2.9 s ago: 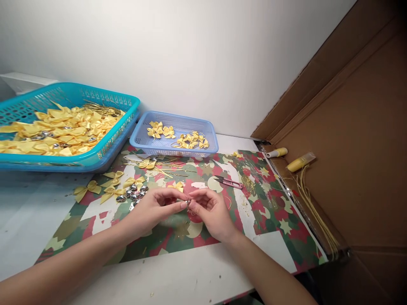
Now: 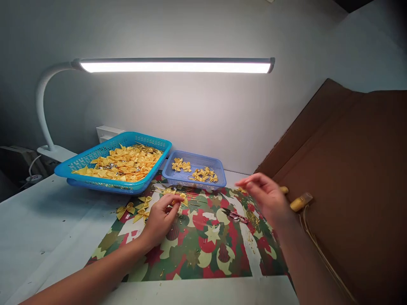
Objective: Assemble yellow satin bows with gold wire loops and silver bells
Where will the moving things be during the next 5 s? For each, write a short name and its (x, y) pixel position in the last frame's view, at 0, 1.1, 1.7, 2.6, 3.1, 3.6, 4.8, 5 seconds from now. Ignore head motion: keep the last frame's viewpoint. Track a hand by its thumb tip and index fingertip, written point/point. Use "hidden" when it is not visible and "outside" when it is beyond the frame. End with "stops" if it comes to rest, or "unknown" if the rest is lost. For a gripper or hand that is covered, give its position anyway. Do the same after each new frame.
yellow satin bow: (182, 199) (188, 201) (199, 222) (200, 228) stops
thin gold cord: (221, 196) (234, 218) (209, 262) (210, 265) (209, 266) (208, 267) (199, 250) (198, 250)
left hand: (181, 202)/(184, 203) (189, 206)/(185, 205) (200, 223)/(192, 227) (201, 229)/(193, 234) (200, 230)/(194, 235) (197, 233)/(194, 239) stops
right hand: (250, 181)/(248, 184) (264, 194)/(265, 199) (206, 227)/(212, 239) (203, 233)/(211, 242) (203, 234)/(212, 242) (202, 238)/(210, 244) (202, 234)/(207, 245) (202, 231)/(203, 242)

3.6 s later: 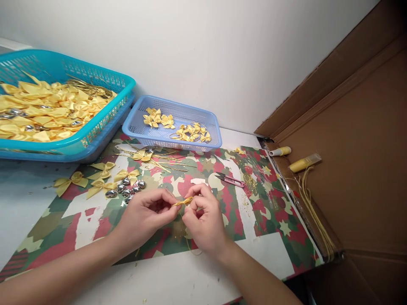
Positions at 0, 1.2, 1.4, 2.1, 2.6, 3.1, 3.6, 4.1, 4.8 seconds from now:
yellow satin bow: (184, 202) (183, 202) (183, 202) (182, 201) (179, 191) (172, 193) (179, 212) (171, 196) (175, 234)
silver bell: hidden hidden hidden hidden (190, 211) (184, 214) (178, 217) (169, 199) hidden
thin gold cord: (193, 246) (182, 228) (180, 228) (194, 236) (204, 204) (248, 151) (245, 163) (221, 165) (222, 181)
left hand: (179, 207)/(175, 213) (177, 206)/(176, 215) (175, 207)/(178, 215) (173, 204)/(177, 211) (171, 198)/(172, 206) (167, 190)/(176, 192) (175, 215)/(177, 221) (174, 200)/(166, 194) (178, 242)/(182, 238)
right hand: (186, 212)/(196, 220) (186, 209)/(192, 221) (186, 205)/(187, 218) (182, 203)/(181, 201) (243, 157)/(236, 163) (393, 86)/(394, 100) (344, 118)/(348, 118) (282, 132)/(284, 134) (273, 134)/(269, 136)

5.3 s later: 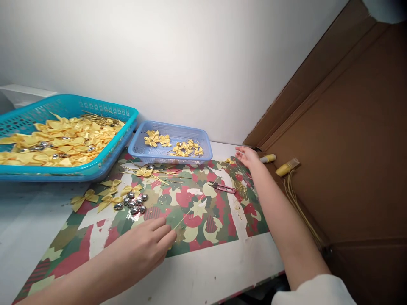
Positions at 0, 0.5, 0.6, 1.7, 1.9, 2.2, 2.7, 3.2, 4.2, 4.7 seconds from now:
yellow satin bow: (173, 243) (185, 260) (180, 260) stops
thin gold cord: (203, 193) (199, 202) (199, 202) (190, 215) (190, 217) (190, 221) (181, 277) (163, 300) hidden hidden
left hand: (163, 246)/(169, 253) (181, 277)/(183, 261) (175, 261)/(179, 249) (176, 185)/(177, 176) (178, 192)/(170, 199) (181, 210)/(161, 222) (165, 291)/outside outside unknown
right hand: (239, 149)/(240, 147) (221, 143)/(221, 144) (223, 143)/(223, 142) (207, 181)/(205, 186) (209, 191)/(202, 195) (207, 212)/(199, 217) (194, 282)/(191, 291) (161, 298)/(159, 301) unknown

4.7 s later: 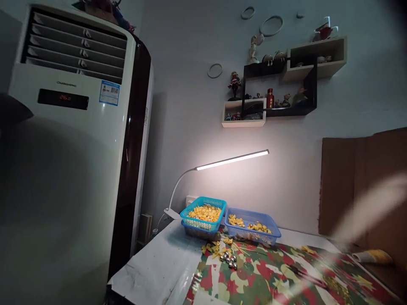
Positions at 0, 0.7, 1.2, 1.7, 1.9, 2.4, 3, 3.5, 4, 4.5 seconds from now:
thin gold cord: hidden (263, 300) (264, 304) outside outside outside outside outside outside outside

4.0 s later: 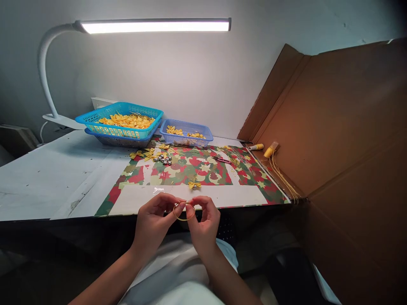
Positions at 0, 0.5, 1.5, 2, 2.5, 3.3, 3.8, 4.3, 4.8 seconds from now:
yellow satin bow: (195, 185) (195, 185) (195, 185) (196, 184) (194, 168) stops
thin gold cord: (181, 215) (183, 214) (193, 189) (195, 181) (194, 166) hidden hidden hidden hidden
left hand: (184, 204)/(180, 204) (184, 204)/(180, 205) (192, 187)/(190, 190) (195, 187)/(187, 186) (197, 166)/(188, 170) (197, 170)/(192, 167) (197, 169)/(192, 167) (197, 174)/(193, 168) (198, 173)/(192, 169)
right hand: (189, 207)/(190, 204) (190, 206)/(187, 209) (196, 188)/(195, 191) (199, 181)/(200, 183) (196, 166)/(198, 168) stops

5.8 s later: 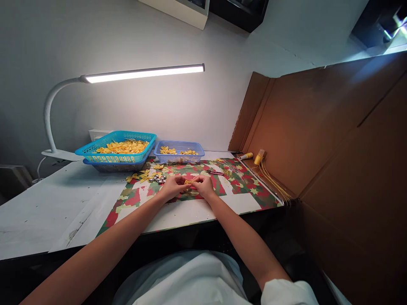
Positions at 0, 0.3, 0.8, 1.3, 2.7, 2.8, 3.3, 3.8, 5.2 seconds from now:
yellow satin bow: (189, 182) (189, 182) (189, 183) (185, 179) (181, 175) (181, 175) (174, 171) (180, 169) (174, 179)
thin gold cord: hidden hidden hidden hidden hidden hidden (201, 171) (216, 176) (216, 182)
left hand: (194, 186)/(187, 185) (194, 185)/(186, 187) (193, 185)/(186, 187) (187, 180)/(183, 184) (182, 175)/(178, 178) (181, 174)/(177, 177) (178, 172)/(173, 174) (182, 171)/(178, 173) (172, 180)/(164, 179)
right hand: (190, 183)/(193, 185) (190, 183)/(193, 185) (191, 183)/(194, 185) (188, 182)/(184, 182) (191, 180)/(193, 182) (194, 182)/(196, 183) (235, 169)/(230, 176) (269, 179)/(262, 177) (250, 180)/(248, 186)

